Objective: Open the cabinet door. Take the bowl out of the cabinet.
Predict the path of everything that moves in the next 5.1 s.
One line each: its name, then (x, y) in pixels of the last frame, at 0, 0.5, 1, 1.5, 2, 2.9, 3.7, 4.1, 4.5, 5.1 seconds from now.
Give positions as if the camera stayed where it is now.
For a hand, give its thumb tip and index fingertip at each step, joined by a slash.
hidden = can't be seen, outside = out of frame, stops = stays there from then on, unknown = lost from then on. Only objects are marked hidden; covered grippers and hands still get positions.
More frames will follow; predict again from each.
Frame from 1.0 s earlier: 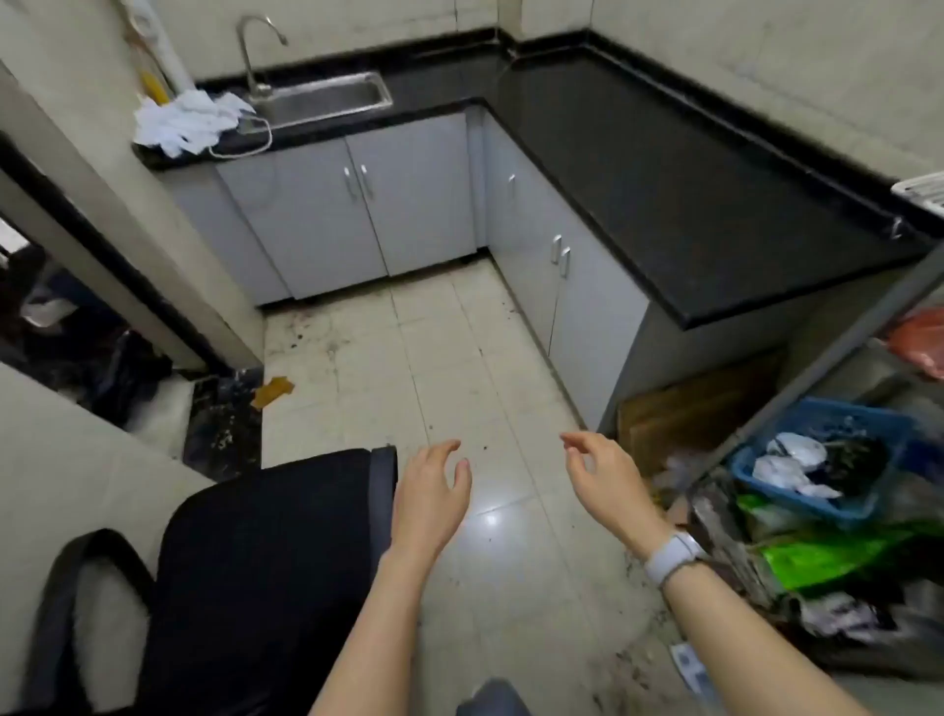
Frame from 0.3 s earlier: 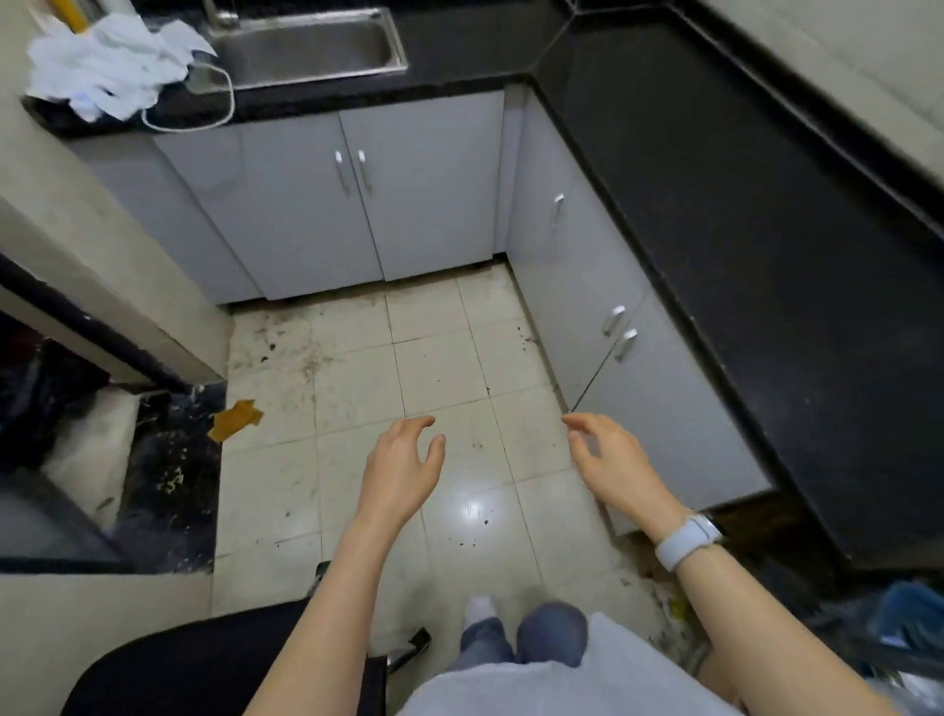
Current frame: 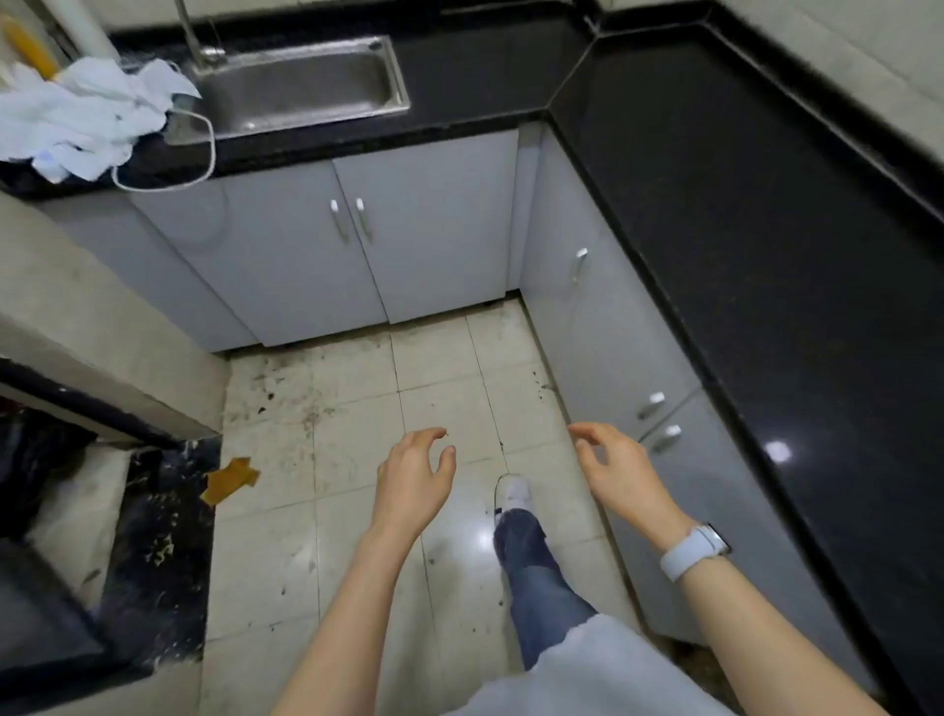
gray cabinet door: (556, 266) (556, 266) (556, 266) (556, 266) (550, 247) (496, 195) (475, 209) stops
white bowl with red patterned rim: hidden hidden hidden hidden hidden (595, 232) (595, 232) (599, 238) (539, 240) (554, 219)
left hand: (447, 445)/(442, 429) (466, 230)/(463, 228) (516, 167)/(523, 169) (569, 253)/(582, 252) (538, 264)/(553, 262) (450, 172)/(460, 157) (543, 264)/(562, 248) (538, 265)/(556, 256) (489, 254)/(500, 249) (548, 205)/(567, 208)
right hand: (581, 441)/(568, 426) (547, 236)/(542, 232) (558, 207)/(560, 211) (603, 259)/(621, 295) (557, 274)/(576, 270) (459, 234)/(462, 229) (583, 270)/(585, 273) (591, 265)/(595, 269) (525, 282)/(534, 285) (537, 292)/(552, 301)

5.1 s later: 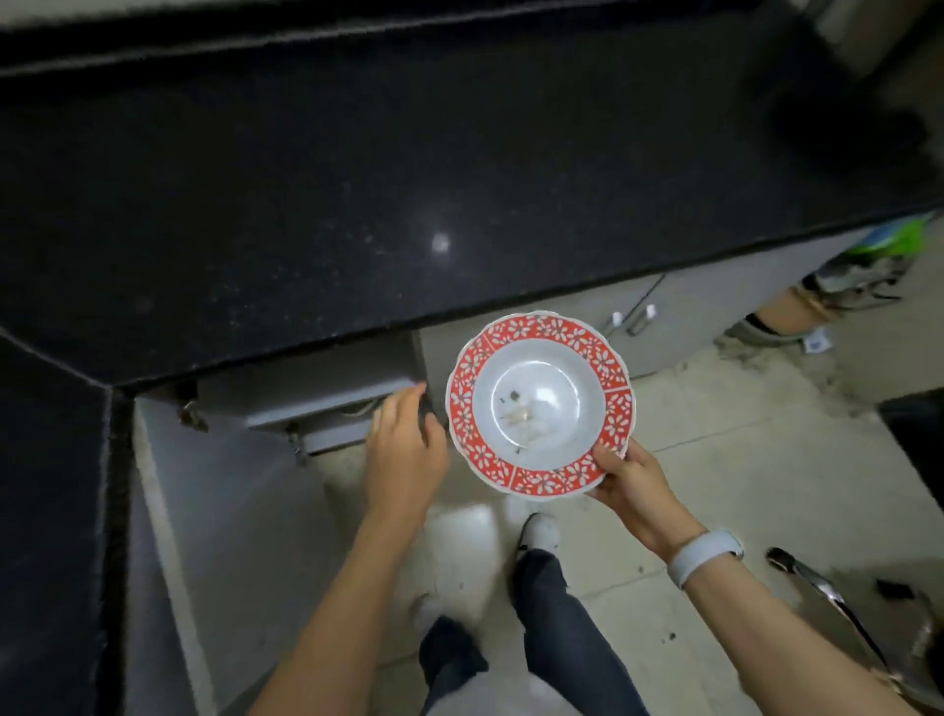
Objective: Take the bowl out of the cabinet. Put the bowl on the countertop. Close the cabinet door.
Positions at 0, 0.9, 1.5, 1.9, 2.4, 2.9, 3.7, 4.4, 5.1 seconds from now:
gray cabinet door: (239, 539) (239, 539) (239, 539) (239, 539) (239, 539) (239, 539) (239, 539) (237, 511) (303, 461)
white bowl with red patterned rim: (540, 404) (910, 63) outside outside outside outside hidden hidden hidden
left hand: (431, 411)/(425, 381) (704, 144)/(689, 123) (729, 72)/(695, 51) (727, 74)/(694, 51) (727, 74)/(694, 51) (713, 76)/(678, 63) (533, 662)/(489, 666) outside (181, 602)/(87, 578)
right hand: (595, 441)/(586, 421) (873, 165)/(871, 149) (829, 49)/(816, 50) (803, 27)/(792, 26) (802, 12)/(783, 26) (798, 83)/(782, 85) (580, 474)/(566, 496) (206, 656)/(157, 662) (336, 524)/(297, 475)

